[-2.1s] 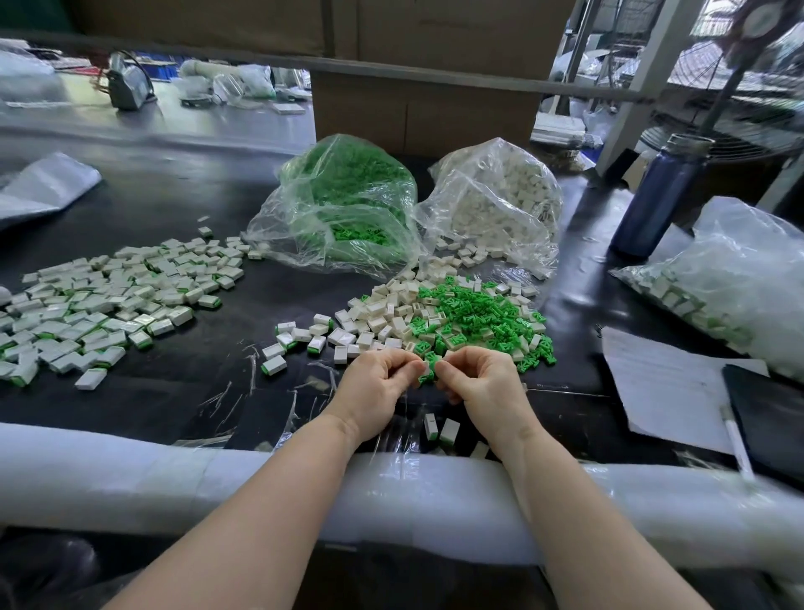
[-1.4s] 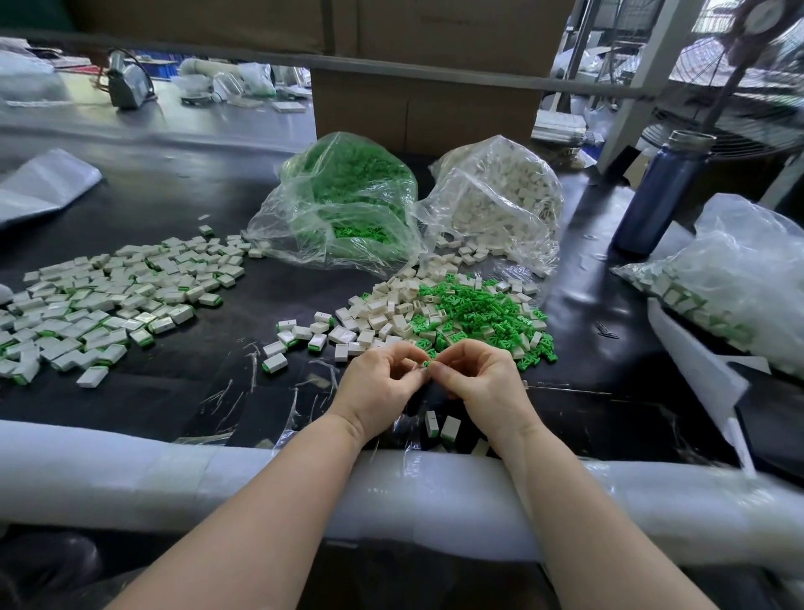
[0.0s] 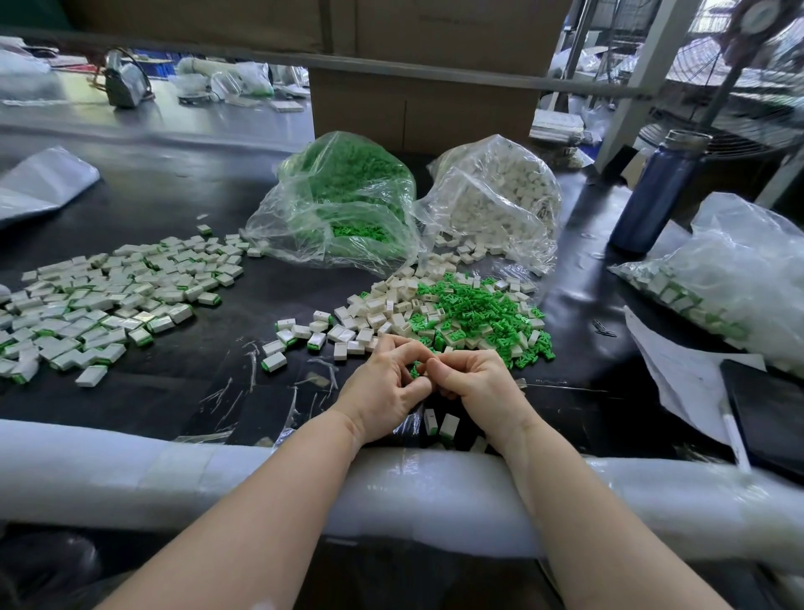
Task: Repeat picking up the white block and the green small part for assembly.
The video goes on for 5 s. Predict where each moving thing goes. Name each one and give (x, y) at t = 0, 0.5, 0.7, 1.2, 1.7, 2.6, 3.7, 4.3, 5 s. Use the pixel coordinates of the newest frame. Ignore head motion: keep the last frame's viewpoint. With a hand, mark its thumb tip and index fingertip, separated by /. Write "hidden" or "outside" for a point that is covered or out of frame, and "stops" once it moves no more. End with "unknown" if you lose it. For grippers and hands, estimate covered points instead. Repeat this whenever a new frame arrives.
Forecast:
white block: hidden hidden hidden (427, 368) (426, 366) hidden (305, 329) stops
white block: hidden hidden hidden hidden hidden hidden (398, 361) (415, 370) (423, 367)
left hand: (429, 379)/(443, 371) (430, 378)/(440, 372) (431, 380)/(440, 373) (430, 364)/(433, 360) (430, 363)/(430, 361) (334, 341)/(308, 321) (395, 352)/(392, 348) (420, 365)/(421, 358) (428, 367)/(421, 366)
right hand: (424, 362)/(418, 375) (422, 361)/(414, 374) (423, 362)/(419, 377) (427, 350)/(420, 350) (428, 356)/(432, 361) (460, 342)/(463, 354) (429, 369)/(425, 357) (438, 361)/(437, 355) (434, 358)/(437, 354)

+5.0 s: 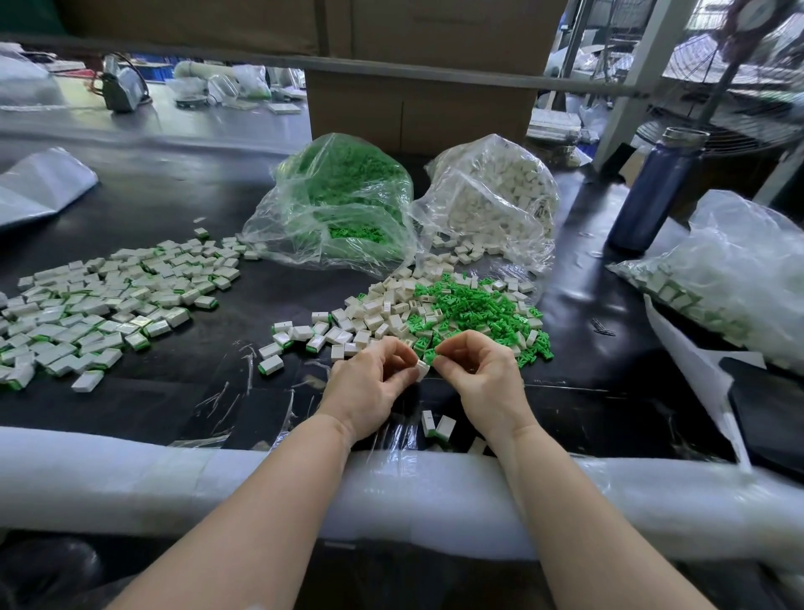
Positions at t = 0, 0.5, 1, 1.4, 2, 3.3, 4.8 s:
white block: (421, 369) (418, 370) (416, 369) (417, 377) (419, 388) (423, 377) hidden
left hand: (426, 368)/(418, 368) (419, 368)/(426, 362) (413, 364)/(426, 361) (416, 369)/(428, 368) (422, 379)/(431, 382) (425, 374)/(433, 379) (424, 376)/(437, 363)
right hand: (432, 360)/(435, 355) (427, 363)/(427, 363) (422, 365)/(428, 359) (422, 374)/(426, 368) (422, 385)/(424, 376) (423, 366)/(427, 374) (416, 357)/(407, 363)

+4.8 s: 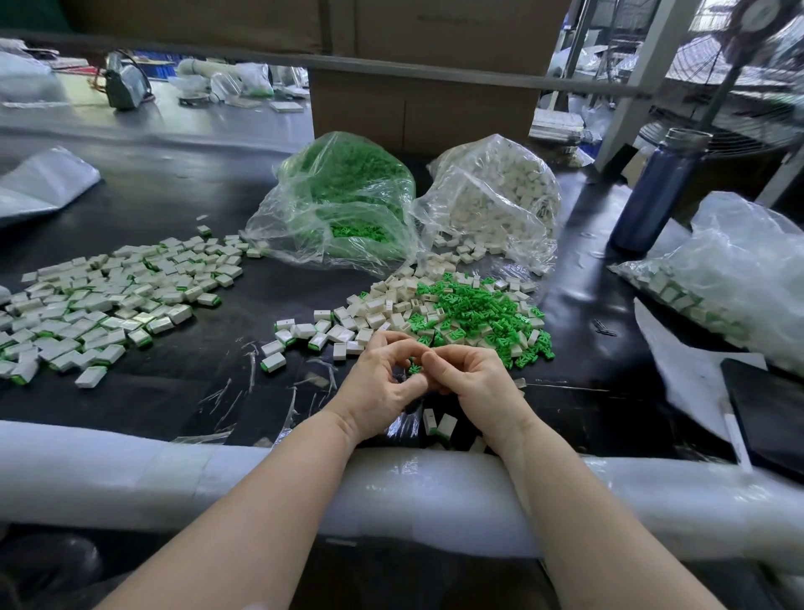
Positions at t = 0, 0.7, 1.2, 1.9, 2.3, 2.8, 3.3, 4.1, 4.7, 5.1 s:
white block: hidden hidden hidden hidden hidden hidden hidden hidden (422, 366) (407, 353)
small green part: hidden hidden hidden hidden hidden hidden hidden hidden (425, 359) (411, 348)
left hand: (426, 375)/(439, 362) (428, 379)/(437, 372) (429, 380)/(440, 374) (424, 380)/(435, 372) (429, 382)/(439, 373) (430, 381)/(439, 373) (427, 378)/(436, 371) (432, 381)/(439, 372) (429, 364)/(431, 361) (411, 353)/(415, 340)
right hand: (418, 355)/(409, 361) (418, 361)/(410, 369) (420, 364)/(413, 371) (419, 360)/(412, 368) (420, 363)/(413, 370) (421, 363)/(413, 371) (420, 360)/(412, 368) (420, 360)/(416, 372) (426, 359)/(427, 360) (433, 350)/(436, 355)

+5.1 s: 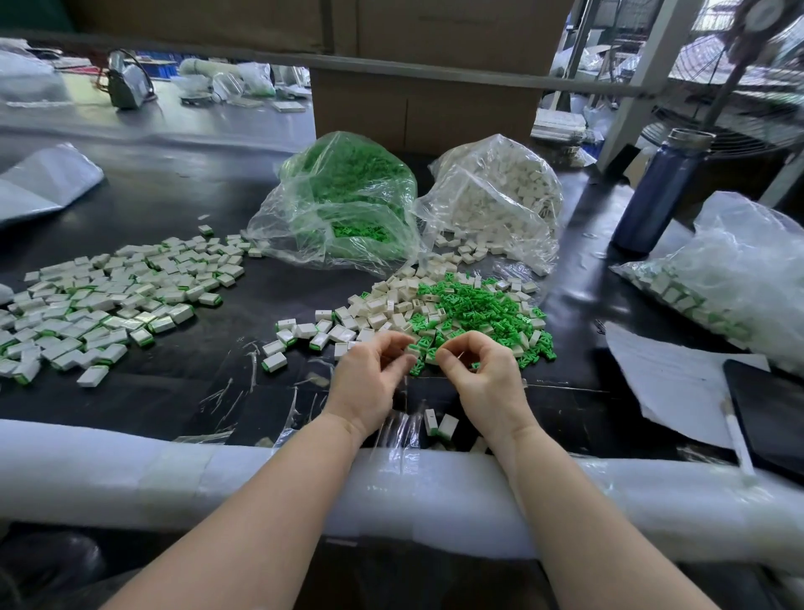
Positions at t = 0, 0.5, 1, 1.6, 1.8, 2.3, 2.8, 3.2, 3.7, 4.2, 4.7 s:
white block: (408, 353) (288, 324) stops
white block: hidden hidden hidden (370, 354) (380, 358) (409, 357) (414, 360) (412, 368) (411, 357) (419, 366) (422, 374)
small green part: hidden hidden hidden (423, 378) (423, 378) (432, 357) stops
left hand: (412, 354)/(416, 340) (334, 336)/(314, 321) (339, 341)/(344, 328) (367, 345)/(359, 344) (379, 354)/(373, 347) (414, 358)/(415, 349) (421, 358)/(428, 352) (415, 362)/(416, 357) (414, 355)/(427, 351) (424, 366)/(432, 354) (422, 368)/(434, 364)
right hand: (435, 351)/(437, 355) (451, 346)/(452, 352) (434, 362)/(413, 350) (422, 371)/(423, 366) (426, 375)/(431, 374) (436, 359)/(435, 358) (436, 356)/(429, 353) (441, 355)/(435, 353) (438, 353)/(437, 349) (428, 358)/(426, 354) (426, 366)/(430, 356)

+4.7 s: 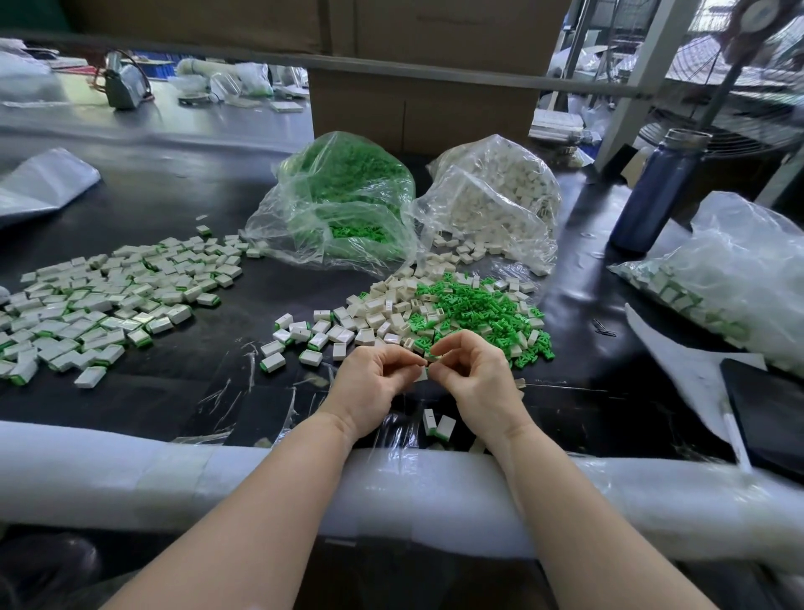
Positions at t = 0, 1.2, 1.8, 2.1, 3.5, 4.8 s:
left hand: (421, 368)/(432, 363) (420, 364)/(429, 363) (416, 371)/(426, 369) (426, 366)/(433, 359) (425, 366)/(426, 365) (324, 342)/(308, 322)
right hand: (425, 366)/(429, 356) (423, 362)/(426, 369) (417, 363)/(420, 366) (425, 343)/(415, 361) (425, 349)/(416, 351) (435, 351)/(442, 360)

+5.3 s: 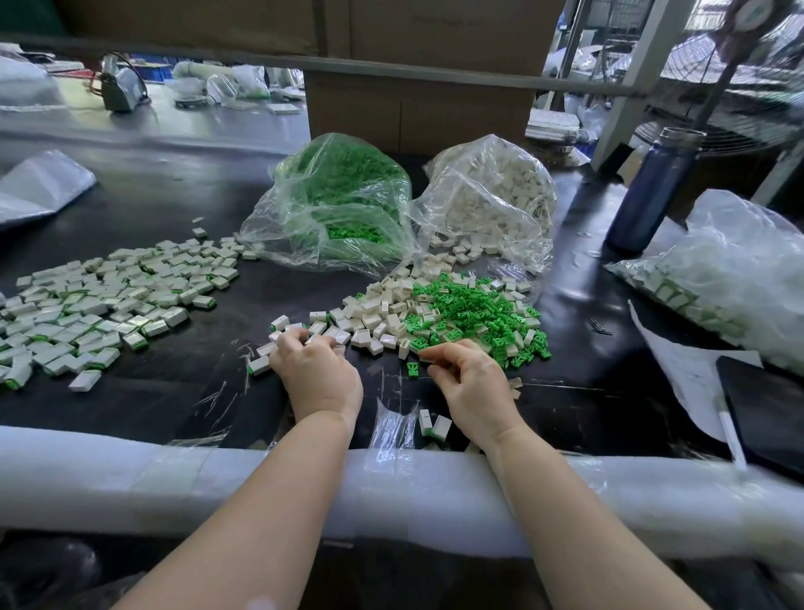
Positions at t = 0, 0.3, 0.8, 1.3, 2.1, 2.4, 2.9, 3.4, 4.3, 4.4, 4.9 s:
white block: hidden (354, 354) (391, 352) (415, 367) (418, 376) (419, 383) (415, 373) (418, 371) (420, 364) (421, 364) (420, 375)
small green part: (412, 369) (412, 369) (424, 374) (422, 362) (425, 364) (425, 365) (424, 366) (424, 367) (423, 358) (425, 358) (424, 372)
left hand: (331, 345)/(328, 338) (352, 345)/(344, 337) (389, 355)/(392, 338) (419, 367)/(426, 357) (419, 373)/(428, 369) (423, 379)/(431, 377) (429, 383)/(428, 358) (417, 365)/(427, 369) (420, 360)/(427, 360) (419, 361)/(428, 361) (419, 370)/(424, 372)
right hand: (428, 360)/(418, 350) (414, 369)/(409, 354) (418, 378)/(414, 366) (423, 362)/(422, 357) (422, 374)/(427, 361) (421, 382)/(430, 371) (423, 363)/(426, 361) (421, 362)/(423, 369) (423, 359)/(422, 357) (423, 357)/(426, 358) (421, 368)/(428, 375)

